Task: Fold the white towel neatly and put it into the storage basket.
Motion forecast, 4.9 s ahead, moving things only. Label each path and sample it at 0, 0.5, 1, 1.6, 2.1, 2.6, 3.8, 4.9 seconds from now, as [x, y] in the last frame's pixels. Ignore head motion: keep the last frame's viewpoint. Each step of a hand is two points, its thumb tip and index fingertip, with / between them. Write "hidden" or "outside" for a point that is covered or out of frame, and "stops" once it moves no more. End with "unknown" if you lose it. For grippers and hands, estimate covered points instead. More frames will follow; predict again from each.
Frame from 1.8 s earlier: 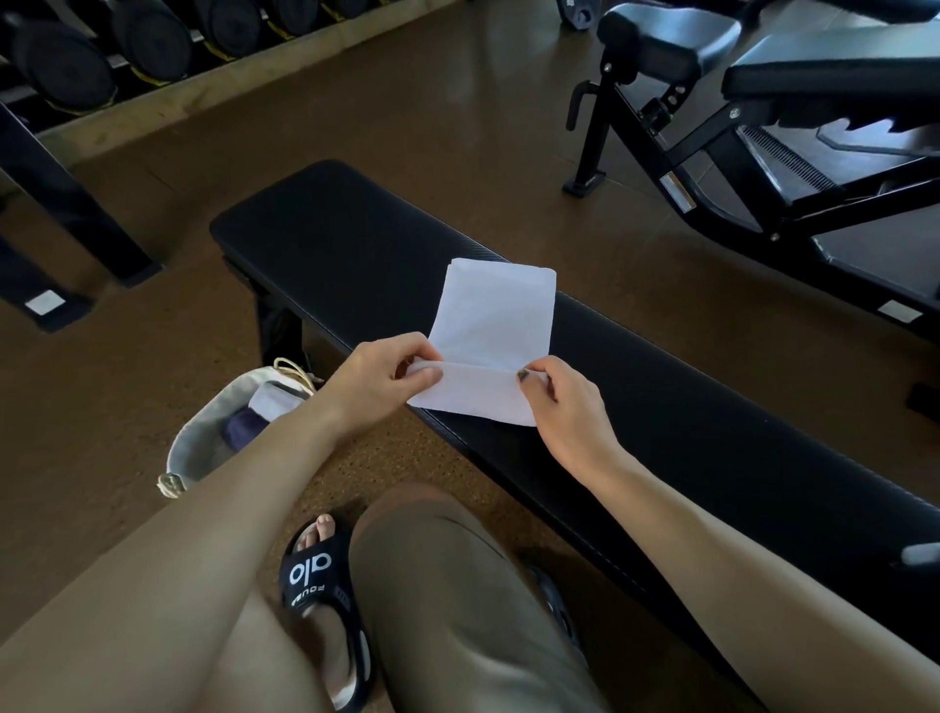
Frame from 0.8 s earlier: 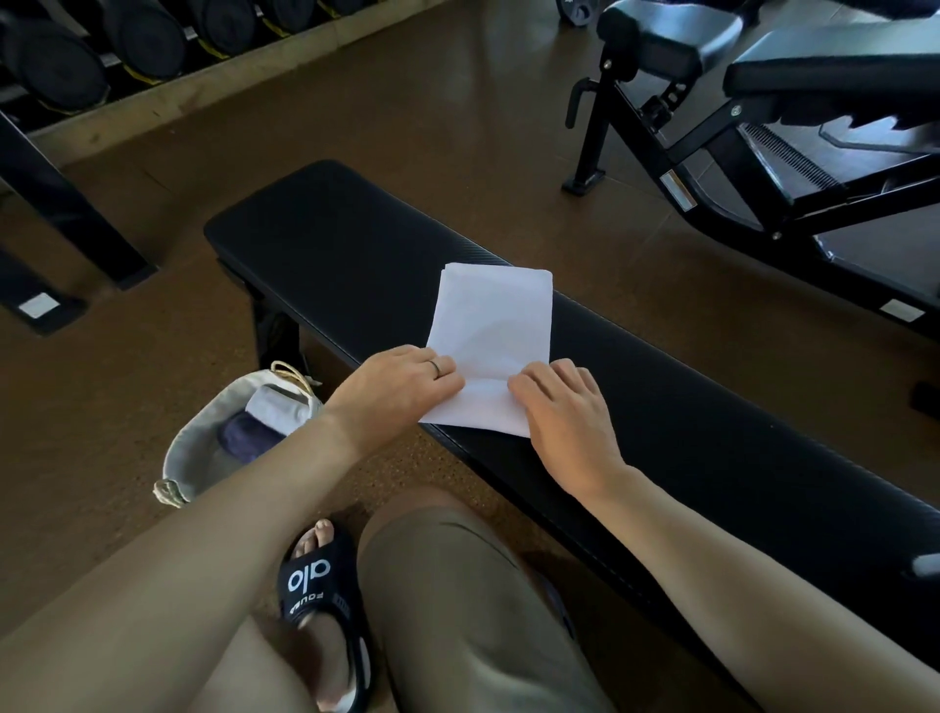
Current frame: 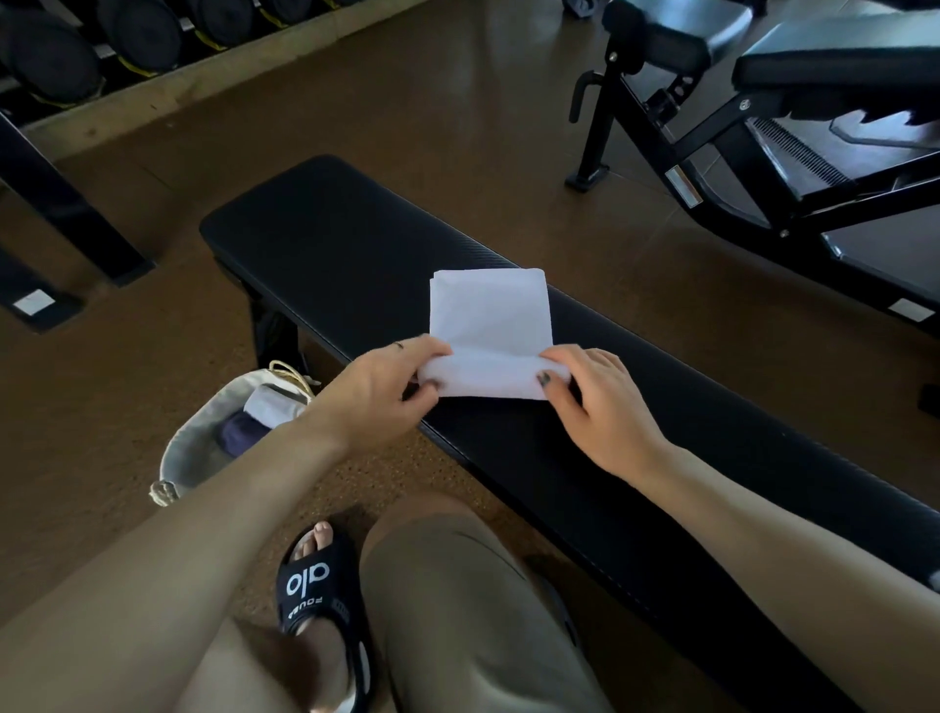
folded white towel: [491, 338] [487, 325] [493, 323] [493, 316] [491, 314] [483, 307] [475, 311] [103, 437]
left hand: [433, 378]/[450, 353] [440, 330]/[441, 337] [444, 349]/[473, 328] [448, 385]/[466, 342] [447, 343]/[460, 315] [436, 298]/[437, 306] [446, 337]/[447, 298] [134, 401]/[149, 416]
right hand: [544, 374]/[540, 356] [534, 318]/[541, 344] [536, 329]/[534, 319] [529, 381]/[518, 327] [528, 323]/[525, 307] [519, 280]/[527, 294] [497, 331]/[496, 305] [134, 439]/[160, 421]

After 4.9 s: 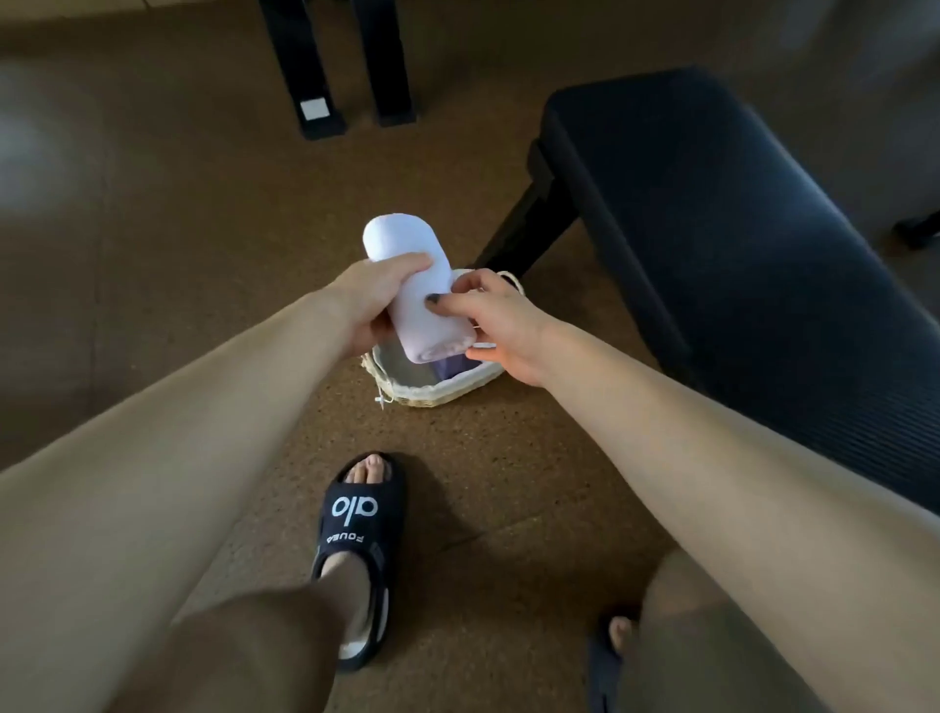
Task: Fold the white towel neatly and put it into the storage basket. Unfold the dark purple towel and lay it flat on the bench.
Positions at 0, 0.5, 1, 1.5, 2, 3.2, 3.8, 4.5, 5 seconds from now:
folded white towel: [417, 288] [407, 324] [405, 332] [400, 332] stops
left hand: [435, 260]/[426, 278] [403, 317]/[377, 315] [394, 350]/[400, 338] [405, 370]/[407, 345] [421, 368]/[424, 340] [479, 338]/[474, 306] outside outside outside
right hand: [426, 301]/[443, 292] [406, 341]/[423, 333] [410, 354]/[425, 346] [408, 376]/[415, 357] [430, 358]/[439, 325] [481, 325]/[479, 299] outside outside outside

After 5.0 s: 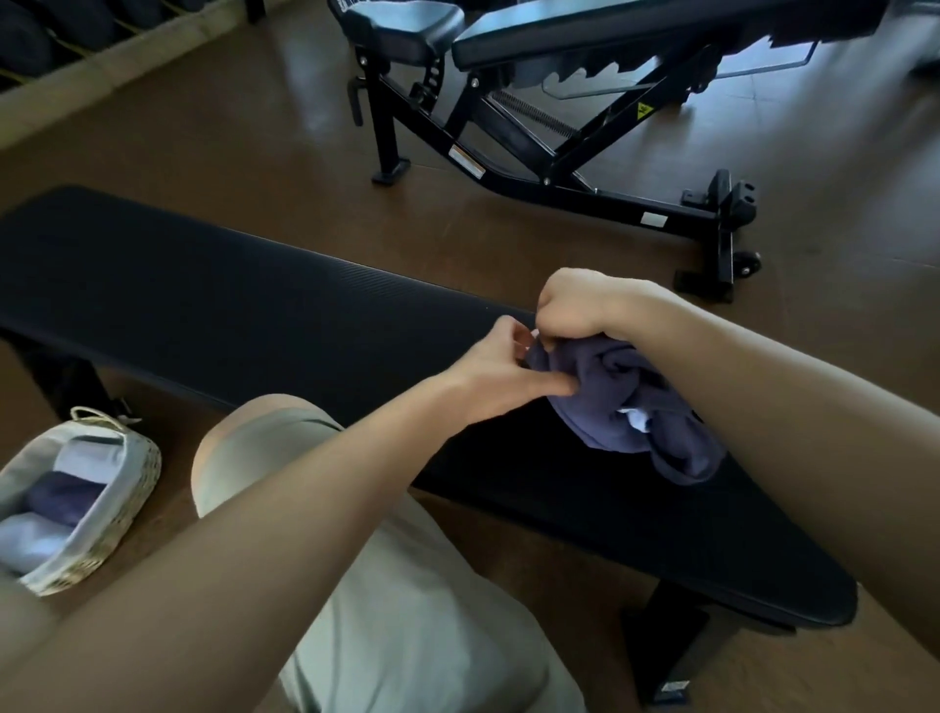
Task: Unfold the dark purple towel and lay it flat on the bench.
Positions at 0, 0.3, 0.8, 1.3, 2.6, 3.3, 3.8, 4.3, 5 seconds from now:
dark purple towel: [624, 400] [531, 360] [447, 342] [368, 327] hidden [281, 305] [264, 295] [184, 314] [206, 326]
crumpled white towel: [636, 420] [531, 395] [467, 399] [424, 276] [418, 329] [546, 356] [554, 434] stops
left hand: [576, 388]/[537, 351] [478, 322]/[470, 285] [383, 261]/[375, 280] [278, 197]/[289, 222] unknown
right hand: [551, 330]/[552, 342] [484, 289]/[475, 286] [401, 267]/[424, 299] [427, 282]/[433, 301] [359, 327]/[343, 299] [428, 359]/[429, 312] [354, 325]/[358, 288] [153, 263]/[143, 166] [234, 311]/[239, 311]

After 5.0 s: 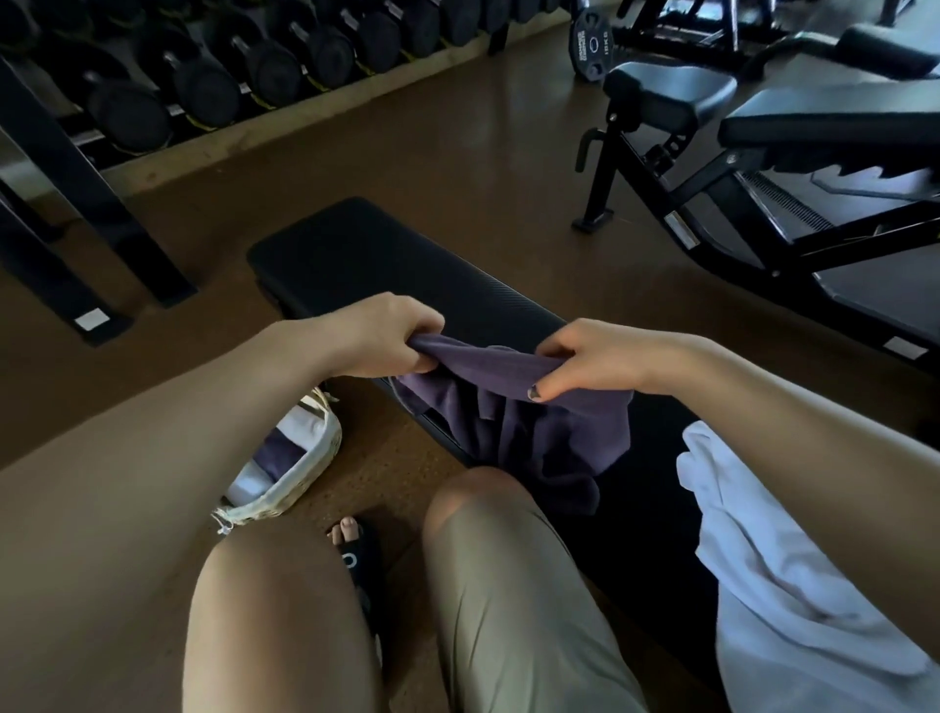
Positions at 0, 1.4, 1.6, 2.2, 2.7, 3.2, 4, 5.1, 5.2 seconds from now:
dark purple towel: [521, 412] [461, 347] [461, 347] [460, 352] [426, 329] [417, 321] [460, 340] [475, 348] [477, 351]
left hand: [431, 360]/[427, 361] [355, 332]/[340, 335] [351, 316]/[316, 304] [318, 297]/[315, 299] [278, 300]/[265, 289] [293, 269]/[276, 253] [342, 284]/[318, 266] [527, 500]/[534, 500] [519, 510]/[524, 506]
right hand: [531, 392]/[534, 392] [466, 411]/[478, 423] [463, 304]/[467, 305] [442, 246]/[449, 242] [411, 216]/[414, 207] [381, 230]/[377, 224] [412, 232]/[426, 223] [633, 339]/[635, 321] [635, 332]/[638, 315]

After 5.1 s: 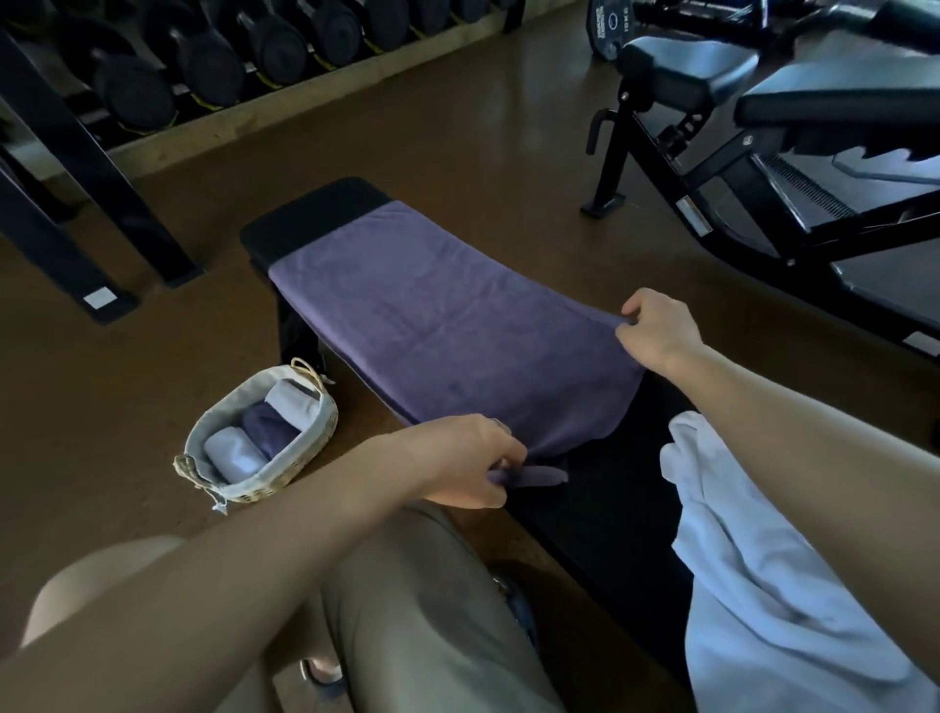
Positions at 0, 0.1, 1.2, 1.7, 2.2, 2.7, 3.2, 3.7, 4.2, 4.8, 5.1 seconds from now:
dark purple towel: [455, 331] [457, 334] [463, 346] [469, 356] [468, 357] [459, 362] [459, 362] [444, 330] [423, 307] [438, 336] [438, 336]
left hand: [500, 486]/[506, 486] [491, 496]/[496, 492] [490, 505]/[484, 505] [549, 536]/[540, 517] [544, 507]/[559, 473] [448, 368]/[439, 326] [311, 291]/[281, 303] [280, 269]/[284, 282] [255, 254]/[265, 261] [410, 303]/[392, 269] [481, 390]/[462, 339]
right hand: [625, 326]/[628, 308] [627, 319]/[632, 302] [632, 364]/[644, 359] [658, 352]/[676, 358] [668, 351]/[681, 358] [507, 337]/[501, 308] [423, 260]/[425, 244] [413, 208]/[417, 211] [395, 195]/[396, 190] [401, 266]/[398, 244] [496, 314]/[497, 287]

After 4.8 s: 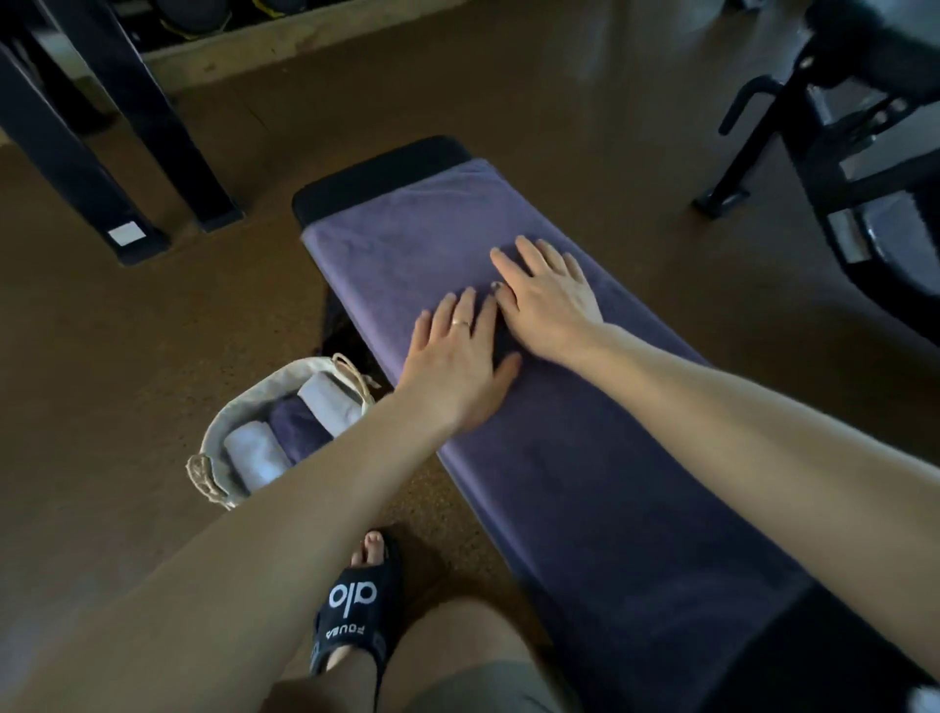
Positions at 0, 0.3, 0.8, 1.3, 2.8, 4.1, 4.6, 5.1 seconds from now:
left hand: [516, 348]/[493, 289] [618, 517]/[591, 423] outside/[787, 682] outside/[799, 689] [615, 669]/[677, 542] [522, 421]/[514, 359] [453, 324]/[443, 278] [436, 275]/[406, 231]
right hand: [502, 283]/[499, 247] [640, 388]/[640, 341] [768, 477]/[781, 426] [807, 502]/[839, 453] [737, 488]/[770, 435] [571, 447]/[570, 389] [539, 335]/[546, 290] [503, 257]/[508, 223]

